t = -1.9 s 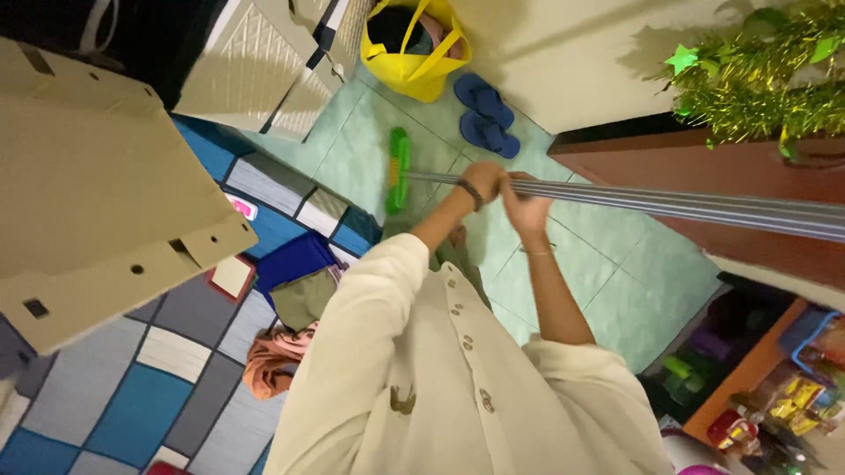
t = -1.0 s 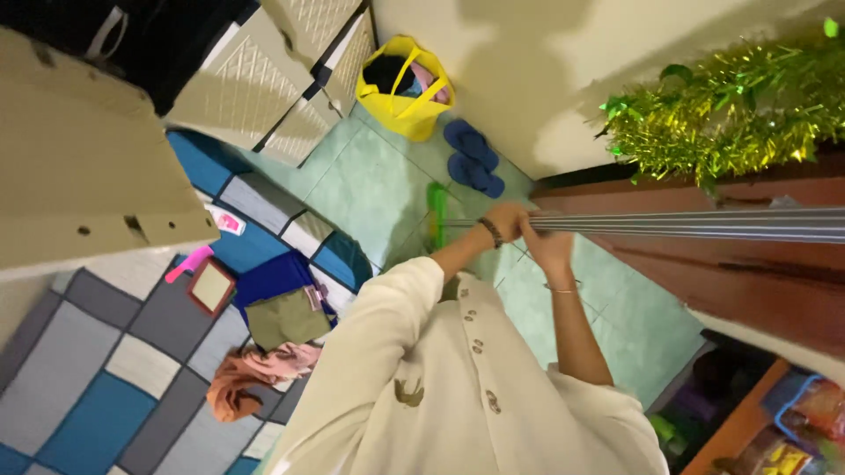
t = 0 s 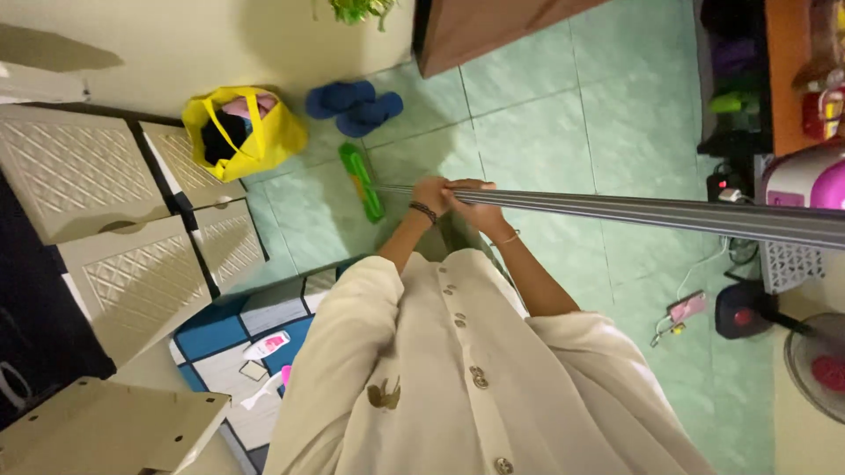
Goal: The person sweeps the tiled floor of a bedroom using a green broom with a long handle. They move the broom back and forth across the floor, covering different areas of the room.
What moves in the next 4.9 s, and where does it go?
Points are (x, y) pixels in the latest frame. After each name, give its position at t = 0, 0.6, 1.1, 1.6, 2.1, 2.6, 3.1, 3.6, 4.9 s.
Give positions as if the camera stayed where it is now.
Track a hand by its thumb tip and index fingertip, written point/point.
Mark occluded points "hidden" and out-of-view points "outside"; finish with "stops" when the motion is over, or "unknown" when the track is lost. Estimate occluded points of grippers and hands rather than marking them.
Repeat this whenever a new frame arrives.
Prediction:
green broom with long striped handle: (548, 202) (677, 128) (645, 134) (715, 77) (643, 58) (683, 15) (608, 17) outside outside
left hand: (450, 191)/(447, 196) (586, 132)/(588, 132) (534, 151)/(536, 148) (599, 102)/(598, 108) (534, 145)/(532, 150) (574, 106)/(571, 112) (534, 124)/(533, 132) (591, 34)/(589, 39) (548, 28)/(548, 29)
right hand: (444, 192)/(445, 187) (597, 119)/(605, 124) (558, 139)/(559, 134) (633, 86)/(634, 86) (567, 138)/(567, 135) (600, 98)/(597, 99) (563, 129)/(557, 123) (637, 32)/(630, 27) (577, 41)/(571, 34)

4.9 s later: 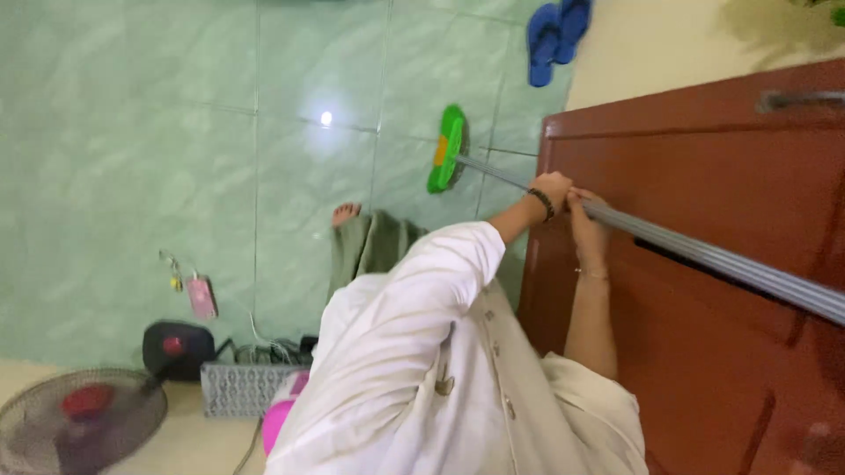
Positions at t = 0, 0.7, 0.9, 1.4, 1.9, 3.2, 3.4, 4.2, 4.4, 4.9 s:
green broom with long striped handle: (621, 222) (461, 141) (484, 126) (441, 117) (363, 158) (409, 84) (395, 85) (342, 173) (343, 156) (311, 144)
left hand: (562, 195)/(559, 197) (400, 116)/(396, 125) (419, 129)/(415, 134) (386, 142)/(384, 139) (273, 185)/(260, 187) (350, 147)/(357, 148) (359, 132)/(363, 136) (314, 179)/(317, 182) (323, 165)/(326, 168) (263, 170)/(273, 173)
right hand: (569, 186)/(574, 186) (351, 148)/(358, 144) (379, 120)/(396, 119) (343, 126)/(347, 124) (251, 178)/(252, 176) (331, 138)/(337, 134) (330, 128)/(331, 128) (258, 199)/(262, 196) (267, 185)/(266, 182) (223, 176)/(225, 176)

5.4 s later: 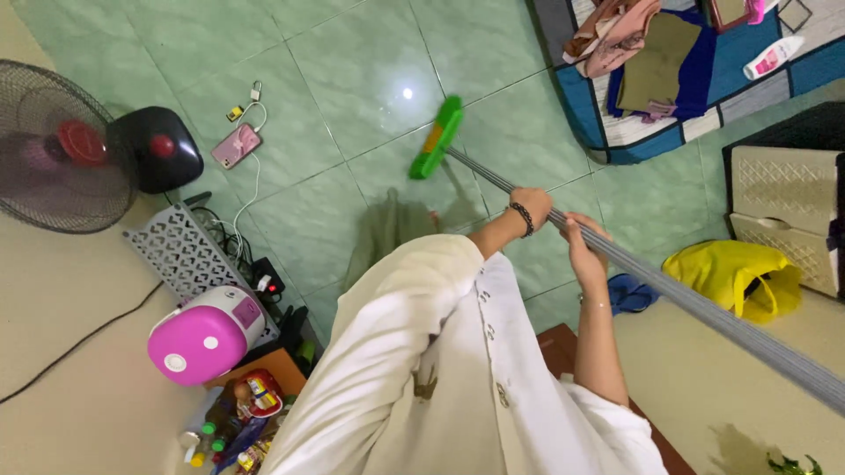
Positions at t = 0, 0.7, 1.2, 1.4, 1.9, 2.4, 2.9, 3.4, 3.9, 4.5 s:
green broom with long striped handle: (607, 249) (588, 288) (555, 210) (544, 213) (615, 302) (619, 298) (659, 301) (649, 309) (694, 265) (679, 369)
left hand: (541, 210)/(539, 212) (529, 220)/(524, 223) (485, 130)/(480, 127) (480, 128)/(476, 122) (549, 208)/(540, 204) (551, 196)/(544, 194) (582, 223)/(574, 216) (585, 221)/(580, 217) (623, 180)/(612, 167) (628, 279)/(618, 268)
right hand: (565, 218)/(562, 216) (554, 226)/(552, 224) (524, 107)/(520, 105) (518, 102)/(517, 95) (603, 199)/(600, 195) (598, 209)/(597, 202) (648, 232)/(647, 227) (632, 230)/(637, 224) (709, 174)/(713, 166) (688, 292)/(684, 285)

